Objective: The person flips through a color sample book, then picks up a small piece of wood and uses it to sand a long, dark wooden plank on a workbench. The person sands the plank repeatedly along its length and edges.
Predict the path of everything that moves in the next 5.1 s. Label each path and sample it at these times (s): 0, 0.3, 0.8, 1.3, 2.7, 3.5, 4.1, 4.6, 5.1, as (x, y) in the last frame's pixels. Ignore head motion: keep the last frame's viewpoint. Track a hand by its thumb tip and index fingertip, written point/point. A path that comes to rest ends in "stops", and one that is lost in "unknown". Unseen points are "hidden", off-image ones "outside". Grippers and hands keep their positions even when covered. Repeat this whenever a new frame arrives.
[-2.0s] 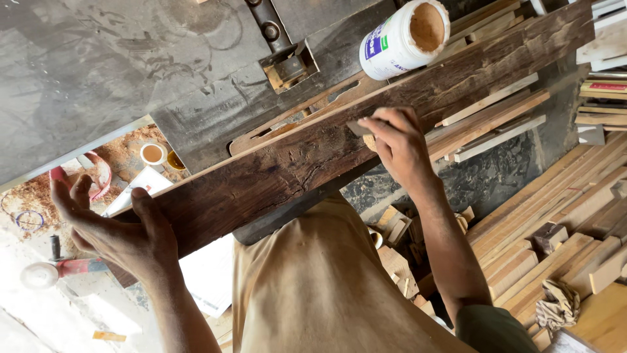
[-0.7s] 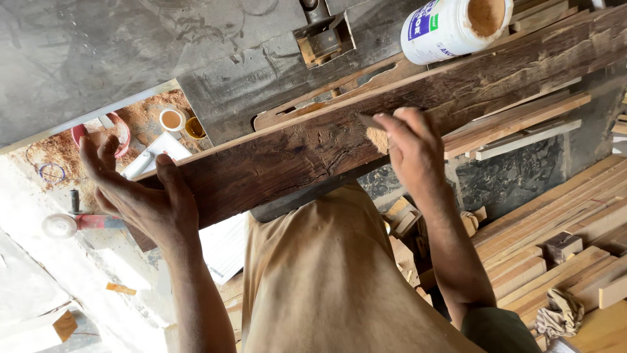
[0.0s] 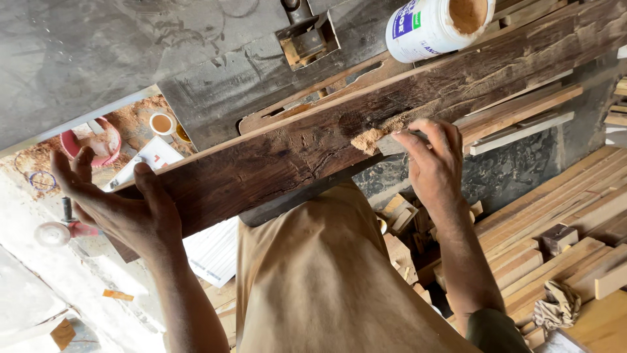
small flat orange and grey scraper piece: (392, 144) (397, 139) (398, 135) (392, 138) (372, 144) (423, 108) (422, 105) (388, 123) (388, 155)
right hand: (410, 145)/(396, 137) (418, 138)/(406, 130) (411, 134)/(404, 128) (412, 137)/(402, 130) (386, 140)/(379, 134) (426, 120)/(428, 122) (418, 126)/(424, 136) (392, 135)/(396, 138) (406, 155)/(403, 149)

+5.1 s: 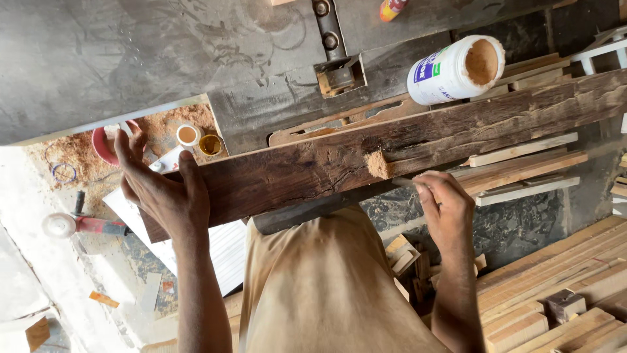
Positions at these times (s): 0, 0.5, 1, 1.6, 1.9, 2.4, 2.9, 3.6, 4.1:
small flat orange and grey scraper piece: (404, 182) (391, 177) (406, 154) (364, 163) (383, 149) (380, 178) (376, 175) (361, 165) (340, 186)
right hand: (420, 184)/(418, 179) (406, 174)/(399, 167) (410, 167)/(413, 164) (375, 172)/(374, 165) (390, 158)/(391, 152) (390, 176)/(381, 169) (391, 176)/(383, 168) (373, 171)/(370, 160) (357, 189)/(345, 179)

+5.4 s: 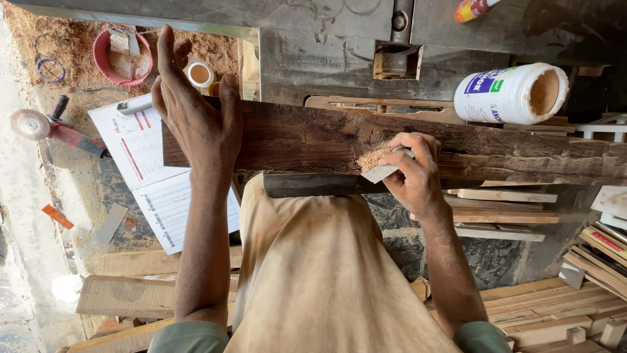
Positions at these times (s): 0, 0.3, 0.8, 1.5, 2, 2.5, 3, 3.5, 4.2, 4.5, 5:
small flat orange and grey scraper piece: (380, 172) (375, 173) (389, 171) (395, 148) (366, 154) (344, 161) (333, 169) (390, 185) (369, 177) (368, 175) (370, 171)
left hand: (225, 80)/(163, 41) (223, 85)/(164, 41) (225, 84)/(165, 43) (226, 74)/(160, 42) (221, 84)/(158, 46) (221, 85)/(155, 48) (220, 86)/(154, 51) (224, 84)/(157, 49) (219, 85)/(151, 59) stops
right hand: (380, 170)/(384, 162) (381, 170)/(380, 164) (391, 164)/(394, 161) (400, 160)/(403, 139) (376, 163)/(373, 144) (361, 166)/(350, 151) (351, 171)/(338, 157) (397, 182)/(392, 178) (386, 171)/(374, 169) (385, 170)/(375, 167) (383, 168)/(372, 164)

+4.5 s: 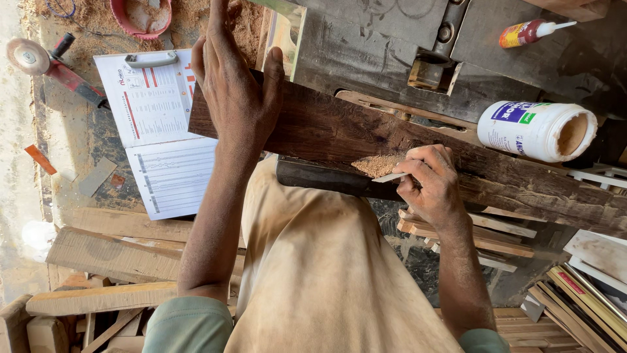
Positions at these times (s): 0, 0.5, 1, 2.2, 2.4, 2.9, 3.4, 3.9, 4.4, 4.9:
small flat orange and grey scraper piece: (390, 177) (393, 174) (375, 171) (371, 154) (366, 153) (352, 155) (381, 187) (368, 174) (362, 171) (327, 149)
left hand: (272, 52)/(215, 7) (275, 53)/(214, 8) (271, 55)/(211, 11) (271, 55)/(208, 12) (270, 54)/(208, 12) (269, 55)/(206, 13) (270, 54)/(209, 12) (267, 52)/(202, 10) (262, 54)/(199, 14) (260, 52)/(193, 13)
right hand: (407, 176)/(399, 172) (406, 174)/(398, 168) (392, 168)/(383, 162) (383, 163)/(381, 149) (376, 164)/(374, 148) (364, 164)/(362, 149) (394, 183)/(389, 179) (386, 170)/(377, 167) (381, 166)/(370, 161) (349, 145)/(340, 140)

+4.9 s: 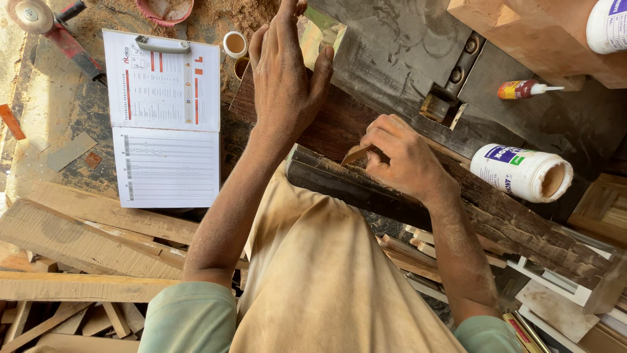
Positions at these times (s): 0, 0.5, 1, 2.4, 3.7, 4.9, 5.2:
small flat orange and grey scraper piece: (357, 154) (412, 150) (363, 155) (321, 201) (325, 193) (328, 205) (301, 201)
left hand: (326, 50)/outside (320, 45)/outside (289, 195)/(254, 145) (302, 260)/(250, 212) (278, 257)/(225, 212) (265, 246)/(228, 205) (264, 256)/(229, 203)
right hand: (378, 154)/(371, 148) (413, 162)/(415, 154) (373, 171)/(368, 157) (331, 208)/(319, 197) (335, 200)/(325, 189) (336, 194)/(329, 198) (310, 191)/(297, 198)

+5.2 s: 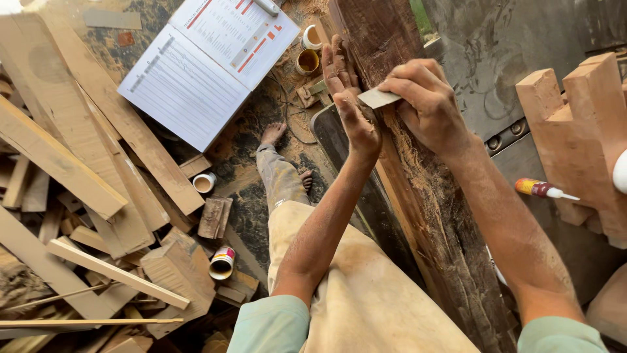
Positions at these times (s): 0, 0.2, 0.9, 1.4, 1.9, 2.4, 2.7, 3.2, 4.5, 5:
small flat orange and grey scraper piece: (378, 97) (391, 91) (389, 92) (385, 89) (385, 86) (410, 70) (464, 70) (368, 94) (388, 108) (378, 134)
left hand: (334, 98)/(323, 49) (346, 102)/(324, 49) (352, 102)/(325, 44) (354, 98)/(327, 38) (356, 94)/(327, 32) (414, 61)/(381, 28) (388, 82)/(344, 26) (317, 98)/(309, 51) (339, 109)/(316, 51) (304, 100)/(280, 50)
right hand: (391, 95)/(383, 87) (402, 94)/(399, 86) (392, 102)/(390, 88) (387, 100)/(386, 79) (388, 94)/(386, 76) (427, 78)/(427, 66) (465, 73)/(464, 66) (383, 99)/(374, 87) (387, 116)/(392, 103) (382, 138)/(384, 128)

